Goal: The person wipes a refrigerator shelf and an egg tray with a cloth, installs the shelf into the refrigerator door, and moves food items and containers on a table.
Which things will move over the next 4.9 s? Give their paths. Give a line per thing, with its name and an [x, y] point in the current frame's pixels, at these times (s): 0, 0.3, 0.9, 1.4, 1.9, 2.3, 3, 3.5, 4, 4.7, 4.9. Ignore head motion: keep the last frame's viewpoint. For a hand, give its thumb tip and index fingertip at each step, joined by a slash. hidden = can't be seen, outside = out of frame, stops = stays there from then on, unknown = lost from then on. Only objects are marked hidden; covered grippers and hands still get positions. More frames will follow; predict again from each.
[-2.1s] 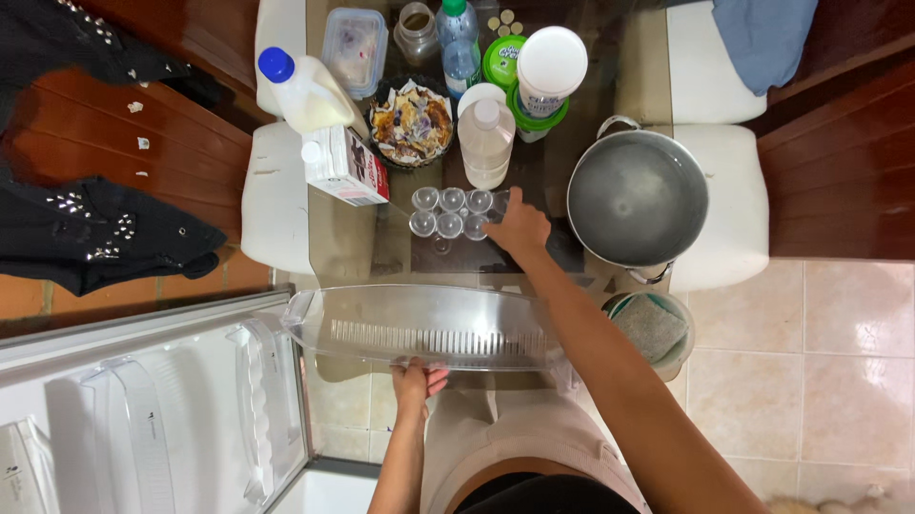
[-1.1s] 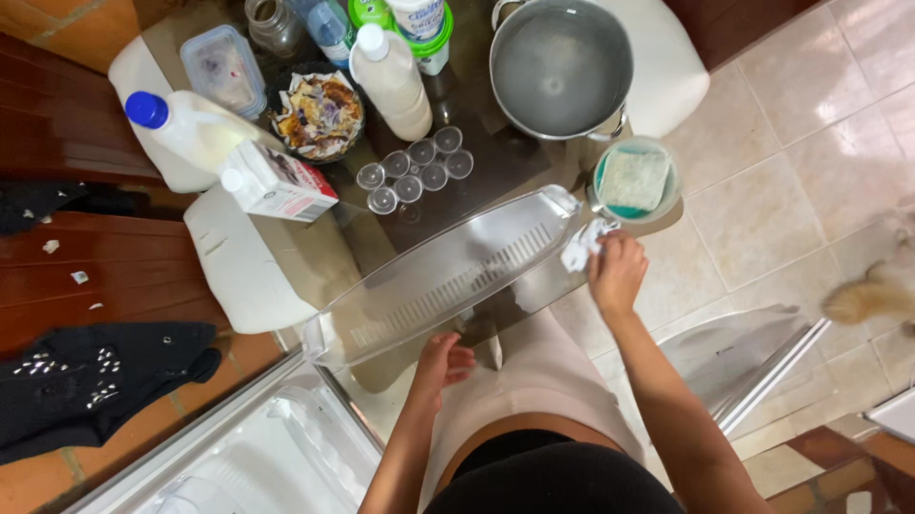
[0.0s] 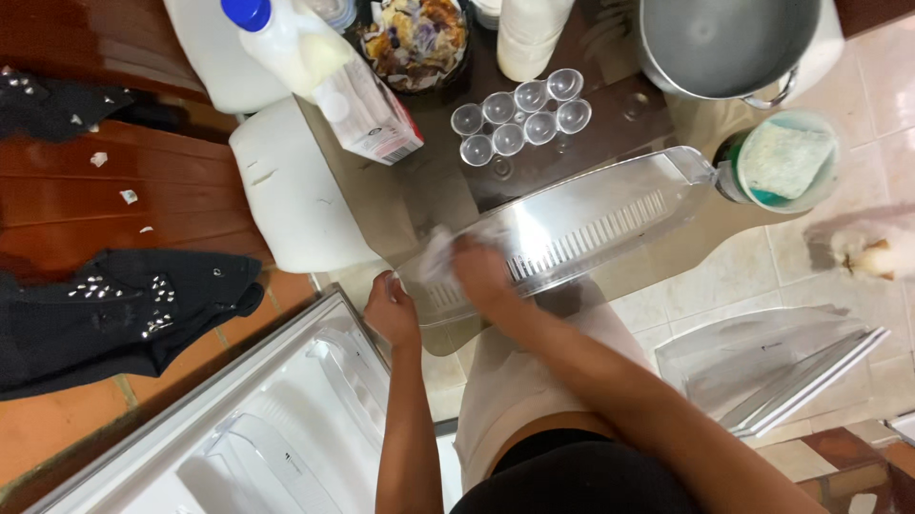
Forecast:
white cloth: [446, 251] [505, 227] [468, 242] [409, 272] [469, 287] [531, 263] [481, 253] [615, 196] [607, 214] [511, 281] [552, 242]
right hand: [463, 262]/[465, 259] [524, 232]/[528, 228] [489, 248]/[491, 239] [407, 308]/[414, 304] [476, 293]/[489, 300] [538, 274]/[551, 277] [490, 283]/[472, 253] [603, 218]/[610, 187] [569, 242]/[583, 243] [527, 265]/[517, 258] [562, 244]/[564, 210]

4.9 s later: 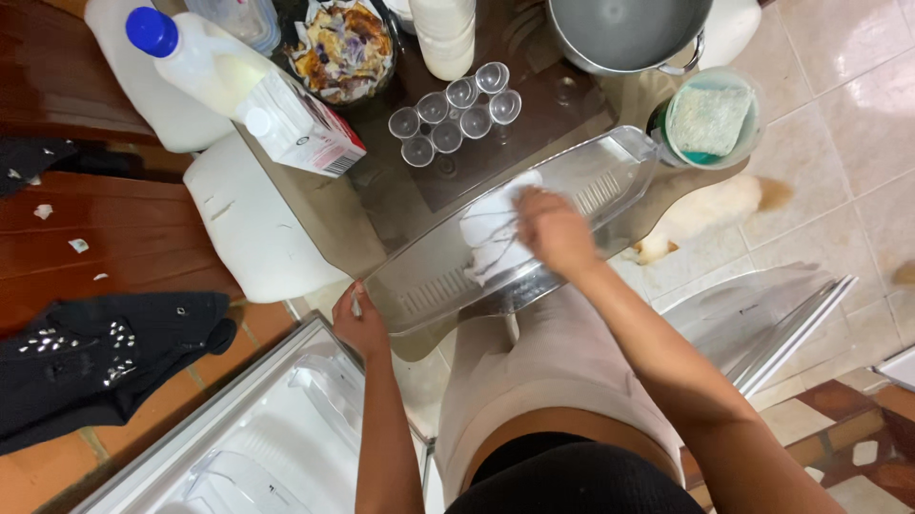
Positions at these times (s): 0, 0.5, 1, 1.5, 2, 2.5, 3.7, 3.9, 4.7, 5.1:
clear plastic refrigerator door shelf: [503, 236] [513, 236] [513, 235] [512, 226] [517, 224] [515, 236] [495, 277] [490, 274] [519, 288] [514, 292]
white cloth: [497, 228] [537, 204] [505, 218] [450, 246] [400, 291] [487, 273] [594, 173] [570, 220] [444, 338] [524, 288]
left hand: [359, 285]/[357, 278] [364, 288]/[364, 279] [362, 287]/[364, 280] [351, 287]/[363, 277] [357, 288]/[360, 282] [359, 291]/[362, 285] [317, 322]/[335, 351] [311, 328]/[332, 358] [337, 344]/[364, 373] [320, 350]/[352, 384]
right hand: [513, 231]/[510, 198] [516, 227]/[523, 189] [492, 232]/[509, 200] [448, 263]/[469, 228] [389, 335]/[393, 326] [498, 313]/[492, 291] [586, 214]/[598, 188] [575, 246]/[580, 210] [371, 375]/[378, 365] [480, 275]/[496, 282]

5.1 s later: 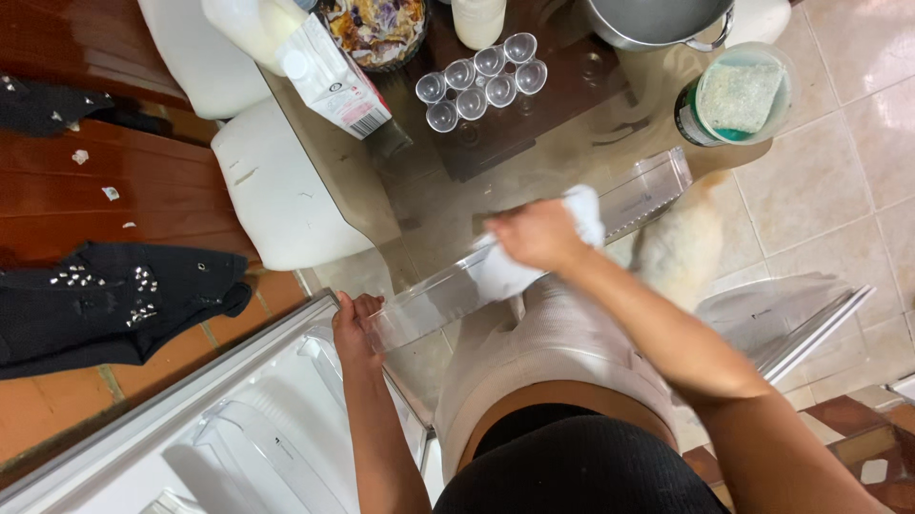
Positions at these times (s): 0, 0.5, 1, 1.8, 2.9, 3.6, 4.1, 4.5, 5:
clear plastic refrigerator door shelf: [526, 253] [540, 258] [532, 249] [507, 248] [506, 219] [511, 238] [529, 226] [502, 251] [512, 239]
white cloth: [536, 246] [525, 259] [457, 289] [626, 160] [430, 272] [566, 173] [430, 276] [589, 141] [493, 231]
left hand: [334, 294]/[362, 331] [305, 310]/[362, 327] [321, 299]/[362, 323] [328, 308]/[349, 343] [367, 327]/[363, 342] [360, 310]/[374, 320] [366, 316]/[373, 332] [370, 324]/[376, 339] [367, 319]/[380, 325]
right hand: [494, 229]/[509, 240] [455, 266]/[483, 274] [379, 332]/[390, 318] [654, 134]/[643, 124] [482, 245]/[484, 253] [493, 204]/[503, 181] [393, 323]/[372, 293] [544, 177]/[553, 127] [442, 300]/[435, 234]

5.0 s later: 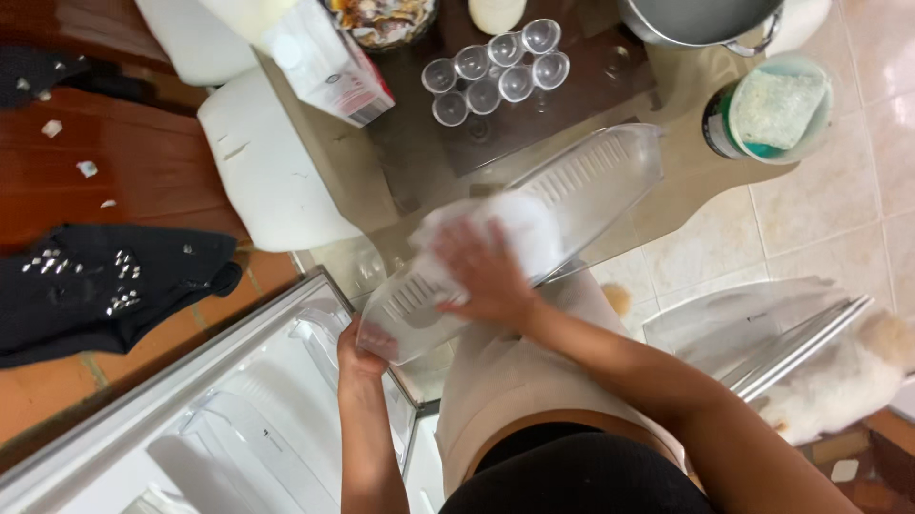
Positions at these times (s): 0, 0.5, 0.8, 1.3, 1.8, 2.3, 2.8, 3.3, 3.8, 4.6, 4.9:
clear plastic refrigerator door shelf: [512, 240] [491, 224] [468, 253] [497, 230] [471, 258] [460, 254] [460, 252] [433, 276] [426, 309] [514, 308] [509, 309]
white cloth: [493, 243] [408, 272] [574, 165] [434, 277] [498, 228] [581, 160] [589, 147] [559, 169] [560, 256] [444, 314] [417, 319]
left hand: [357, 315]/[371, 323] [279, 317]/[330, 330] [246, 359]/[318, 365] [260, 378]/[336, 351] [246, 389]/[318, 351] [251, 360]/[311, 350] [247, 340]/[292, 360] [212, 364]/[257, 380] [185, 343]/[245, 372] [324, 309]/[382, 300] [271, 358]/[319, 314]
right hand: [436, 313]/[432, 244] [348, 333]/[336, 291] [506, 193]/[496, 158] [332, 357]/[329, 307] [436, 263]/[417, 227] [566, 143]/[558, 117] [626, 112]/[619, 131] [586, 141]/[587, 164] [529, 232]/[530, 240] [371, 300]/[401, 320] [352, 296]/[380, 311]

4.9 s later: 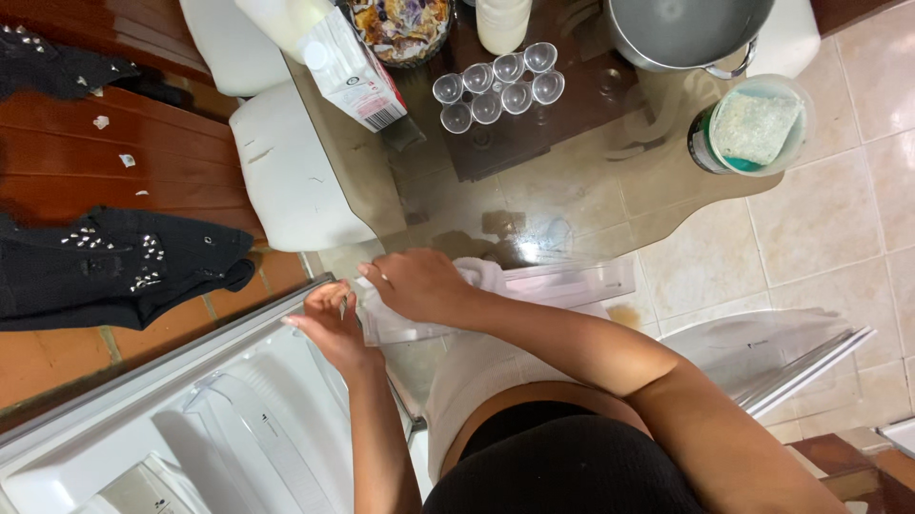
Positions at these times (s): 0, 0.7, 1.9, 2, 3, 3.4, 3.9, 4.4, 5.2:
clear plastic refrigerator door shelf: [508, 293] [453, 334] outside outside [355, 451] [339, 422] [337, 409] [337, 423] [332, 435]
white cloth: [422, 303] [386, 325] [482, 217] [482, 217] [482, 217] [482, 217] hidden hidden hidden
left hand: [287, 322]/[333, 290] [481, 334]/[373, 382] outside outside outside outside/[404, 500] [387, 500]/[384, 485] [385, 513]/[380, 499] outside/[371, 503]
right hand: [365, 267]/[389, 287] [331, 303]/[364, 326] [462, 312]/[499, 310] [465, 343]/[501, 352] [349, 410]/[355, 389] [332, 381]/[334, 365] [324, 365]/[323, 367] [317, 368]/[319, 372] [295, 400]/[299, 386]

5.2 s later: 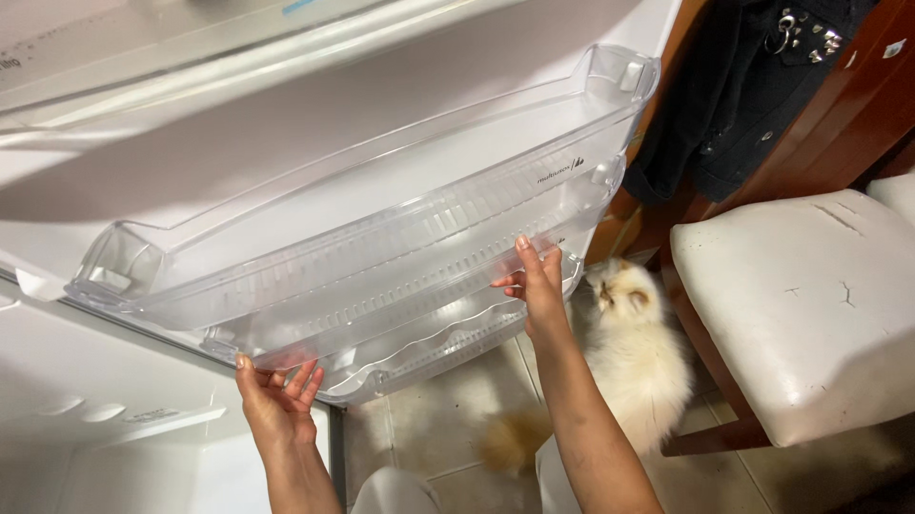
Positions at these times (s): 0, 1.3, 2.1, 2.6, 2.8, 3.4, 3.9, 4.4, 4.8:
left hand: [242, 357]/[269, 364] [222, 355]/[260, 360] [196, 352]/[246, 349] [200, 351]/[244, 339] [197, 347]/[252, 330] [211, 350]/[240, 349] [201, 368]/[210, 356] [238, 359]/[232, 363] [223, 368]/[232, 370]
right hand: [521, 240]/[528, 251] [607, 214]/[597, 181] [621, 195]/[595, 190] [612, 196]/[592, 188] [609, 193]/[597, 182] [608, 201]/[607, 176] [618, 190]/[600, 184] [611, 196]/[586, 208] [617, 200]/[592, 211]

